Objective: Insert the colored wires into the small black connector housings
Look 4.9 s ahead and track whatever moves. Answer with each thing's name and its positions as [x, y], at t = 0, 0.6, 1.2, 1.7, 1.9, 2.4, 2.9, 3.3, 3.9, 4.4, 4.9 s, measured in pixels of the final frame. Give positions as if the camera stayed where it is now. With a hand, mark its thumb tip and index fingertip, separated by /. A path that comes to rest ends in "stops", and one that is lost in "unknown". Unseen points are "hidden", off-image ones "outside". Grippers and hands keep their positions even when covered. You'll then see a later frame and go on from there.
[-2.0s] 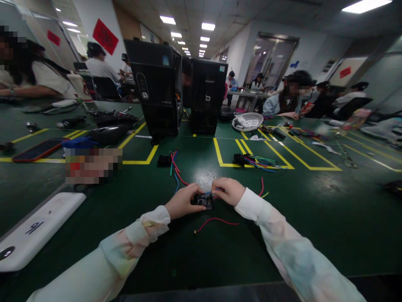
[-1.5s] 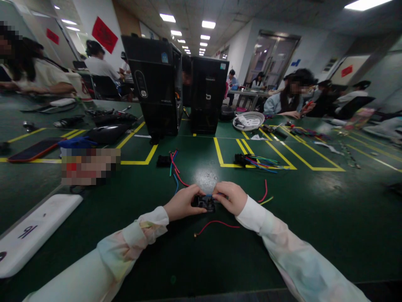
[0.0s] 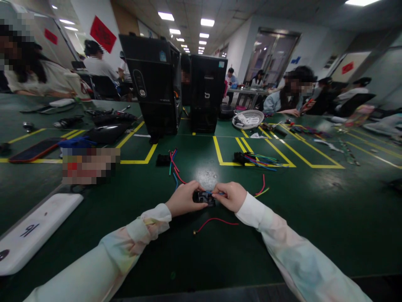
right hand: [214, 195]/[215, 196] [214, 193]/[214, 194] [214, 195]/[216, 197] [214, 193]/[214, 195] [214, 191]/[214, 193] [214, 193]/[214, 194] [214, 193]/[214, 195] [214, 189]/[211, 188] [213, 191]/[213, 192] stops

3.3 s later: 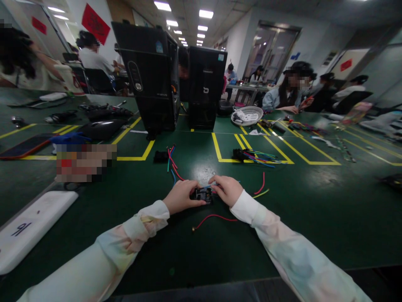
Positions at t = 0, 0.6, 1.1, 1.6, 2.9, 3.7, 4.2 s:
right hand: [213, 186]/[209, 185] [212, 187]/[211, 189] [211, 186]/[211, 187] [209, 185]/[209, 188] [210, 184]/[211, 187] [212, 186]/[213, 189] [212, 191]/[214, 193]

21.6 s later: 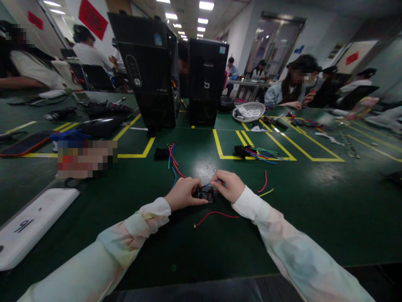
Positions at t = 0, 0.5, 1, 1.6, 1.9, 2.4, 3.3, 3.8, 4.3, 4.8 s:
blue wire with metal terminal: [211, 184] [211, 185] [211, 185] [211, 186] [213, 183] [215, 180] [203, 218] [200, 217] [212, 213] [212, 213]
left hand: [208, 203]/[199, 192] [208, 203]/[199, 191] [208, 204]/[199, 192] [208, 204]/[199, 192] [208, 204]/[198, 193] [208, 201]/[200, 191] [205, 196]/[204, 187] [204, 196]/[203, 188] [204, 194]/[203, 182] [207, 200]/[203, 185]
right hand: [212, 183]/[213, 185] [211, 184]/[213, 186] [212, 184]/[214, 186] [212, 186]/[214, 189] [213, 182]/[215, 184] [216, 180]/[217, 182] [198, 226]/[202, 218] [199, 219]/[198, 213] [221, 184]/[221, 183] [221, 190]/[225, 193]

